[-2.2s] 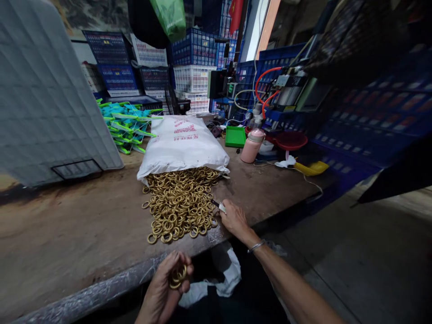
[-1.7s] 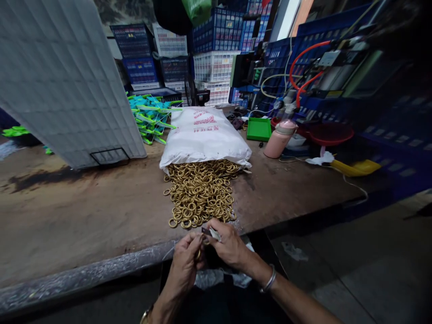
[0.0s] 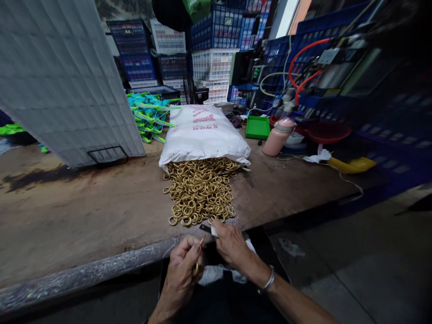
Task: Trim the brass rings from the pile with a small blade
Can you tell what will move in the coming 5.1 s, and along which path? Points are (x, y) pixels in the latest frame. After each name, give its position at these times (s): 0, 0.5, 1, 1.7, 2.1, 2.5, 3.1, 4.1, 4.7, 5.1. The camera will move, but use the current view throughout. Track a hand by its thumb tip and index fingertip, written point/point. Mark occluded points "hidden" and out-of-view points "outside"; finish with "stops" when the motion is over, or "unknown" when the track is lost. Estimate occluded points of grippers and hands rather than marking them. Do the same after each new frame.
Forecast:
small blade with white-wrapped handle: (211, 230) (234, 217) (234, 217) (225, 232) (217, 229) (216, 231) (209, 241) (211, 224) (220, 226) (218, 227)
brass ring: hidden hidden hidden (211, 237) (207, 238) (205, 238) (201, 242) hidden hidden hidden
left hand: (200, 242)/(198, 252) (198, 242)/(201, 245) (205, 240)/(204, 245) (211, 235)/(210, 237) (206, 237)/(206, 244) (204, 237)/(205, 249) (203, 238)/(202, 246) (210, 248)/(210, 252) (213, 248)/(212, 251) (209, 235)/(210, 241)
right hand: (221, 238)/(213, 234) (237, 219)/(235, 216) (239, 221)/(235, 218) (214, 237)/(216, 242) (209, 231)/(213, 244) (209, 231)/(210, 237) (217, 250)/(209, 246) (219, 228)/(214, 223) (212, 226)/(216, 236) (209, 229)/(214, 239)

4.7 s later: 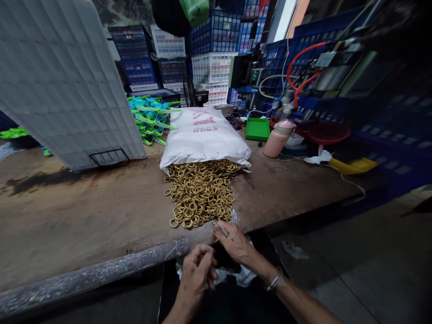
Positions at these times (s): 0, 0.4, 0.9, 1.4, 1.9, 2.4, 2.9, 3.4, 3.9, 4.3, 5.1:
small blade with white-wrapped handle: (221, 229) (219, 229) (219, 227) (220, 226) (217, 227) (209, 239) (201, 236) (192, 216) (187, 215) (207, 215) (224, 228)
brass ring: (214, 237) (212, 241) (205, 234) (206, 236) (207, 237) (202, 237) (196, 242) (190, 252) (183, 261) hidden hidden
brass ring: hidden hidden hidden hidden hidden hidden hidden hidden hidden (200, 219) (213, 234)
left hand: (215, 250)/(214, 253) (210, 238)/(212, 244) (204, 237)/(205, 236) (204, 236)/(203, 241) (205, 236)/(208, 245) (203, 235)/(205, 242) (196, 243)/(199, 252) (188, 247)/(190, 251) (183, 242)/(186, 253) (190, 231)/(188, 225) (214, 236)/(215, 245)
right hand: (214, 228)/(218, 238) (211, 231)/(216, 241) (206, 229)/(212, 237) (208, 229)/(212, 237) (208, 228)/(212, 238) (212, 241)/(208, 242) (216, 236)/(208, 233) (202, 219)/(194, 210) (197, 213)/(192, 213) (200, 215)/(202, 224) (214, 230)/(219, 239)

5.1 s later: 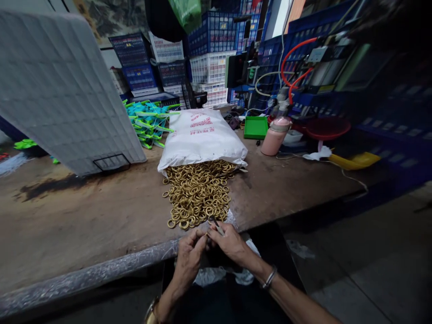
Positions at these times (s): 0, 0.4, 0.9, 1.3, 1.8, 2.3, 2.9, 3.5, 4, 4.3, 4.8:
small blade with white-wrapped handle: (218, 228) (222, 224) (216, 236) (216, 238) (211, 223) (210, 217) (216, 224) (216, 224) (211, 232) (208, 232) (207, 236)
bunch of brass rings: hidden hidden hidden hidden (201, 260) (192, 250) hidden hidden hidden hidden hidden
left hand: (208, 235)/(209, 244) (210, 232)/(212, 243) (210, 231)/(209, 238) (211, 232)/(209, 241) (206, 236)/(211, 246) (196, 231)/(199, 237) (203, 233)/(204, 239) (205, 232)/(206, 246) (202, 230)/(204, 239) (203, 233)/(204, 244) (201, 235)/(202, 246)
right hand: (209, 230)/(213, 238) (213, 228)/(214, 238) (222, 242)/(213, 239) (226, 244)/(216, 236) (219, 227)/(211, 217) (215, 220)/(209, 217) (208, 224)/(212, 236) (210, 227)/(210, 236) (213, 234)/(207, 231) (220, 236)/(212, 230) (217, 241)/(209, 237)

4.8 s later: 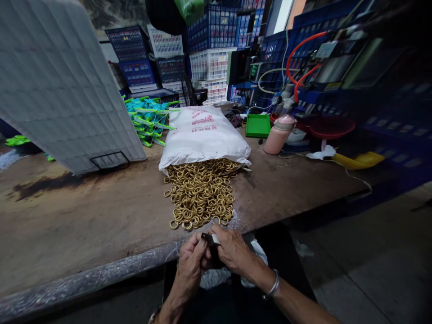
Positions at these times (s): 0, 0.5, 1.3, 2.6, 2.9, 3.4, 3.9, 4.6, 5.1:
small blade with white-wrapped handle: (211, 238) (215, 232) (222, 224) (211, 228) (220, 219) (221, 220) (209, 237) (221, 217) (216, 222)
brass ring: (204, 238) (191, 232) hidden hidden hidden hidden hidden hidden hidden
brass ring: hidden hidden hidden hidden hidden (208, 229) (202, 237) (205, 230) (205, 233)
left hand: (206, 237)/(207, 249) (193, 231)/(195, 236) (190, 230)/(193, 225) (195, 232)/(197, 239) (199, 231)/(199, 230) (205, 227)/(206, 236) (203, 227)/(202, 235) (204, 230)/(204, 227) (204, 230)/(204, 234)
right hand: (221, 243)/(213, 238) (220, 234)/(215, 230) (226, 228)/(220, 224) (223, 229)/(217, 225) (217, 221)/(218, 227) (210, 226)/(213, 230) (211, 240)/(203, 238) (208, 222)/(212, 229) (205, 224)/(210, 232)

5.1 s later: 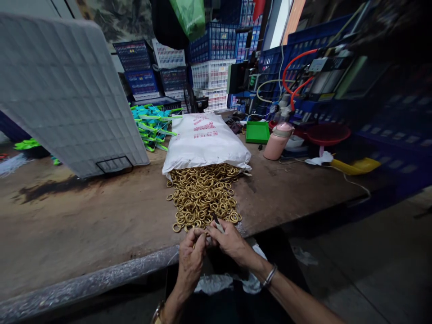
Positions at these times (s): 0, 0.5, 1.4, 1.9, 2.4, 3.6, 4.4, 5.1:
small blade with white-wrapped handle: (219, 225) (219, 225) (211, 238) (217, 231) (216, 240) (236, 211) (237, 209) (234, 212)
left hand: (207, 232)/(207, 237) (207, 232)/(208, 238) (207, 233)/(207, 240) (208, 238)/(209, 248) (209, 237)/(208, 245) (207, 236)/(212, 249) (207, 239)/(209, 236) (207, 238)/(207, 242)
right hand: (207, 227)/(213, 235) (209, 226)/(212, 235) (221, 242)/(213, 239) (225, 239)/(218, 234) (228, 245)/(218, 240) (237, 214)/(234, 212) (238, 213)/(233, 208) (237, 214)/(235, 216)

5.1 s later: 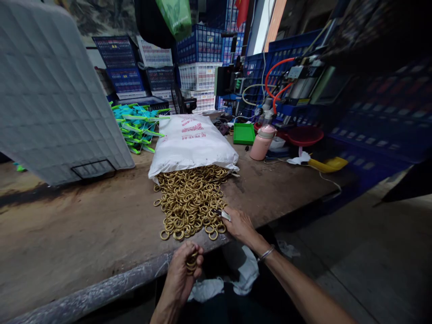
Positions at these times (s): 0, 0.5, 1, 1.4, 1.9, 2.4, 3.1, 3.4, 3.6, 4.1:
small blade with white-wrapped handle: (223, 214) (216, 212) (198, 207) (209, 210) (206, 230) (202, 230) (220, 214) (230, 229) (221, 231) (209, 228)
brass ring: hidden hidden hidden (202, 213) (195, 235) (194, 236) hidden hidden hidden hidden
left hand: (196, 244)/(196, 249) (196, 249)/(194, 247) (192, 245)/(193, 248) (193, 239)/(195, 243) (193, 235)/(195, 240) (194, 236)/(194, 246) (189, 230)/(188, 239) (186, 230)/(186, 236) (187, 232)/(187, 239) (189, 232)/(189, 241)
right hand: (226, 216)/(224, 218) (215, 214)/(211, 211) (199, 209)/(201, 210) (203, 209)/(208, 217) (199, 231)/(203, 236) (198, 234)/(197, 237) (213, 214)/(212, 220) (225, 230)/(224, 231) (222, 235)/(215, 230) (216, 231)/(211, 231)

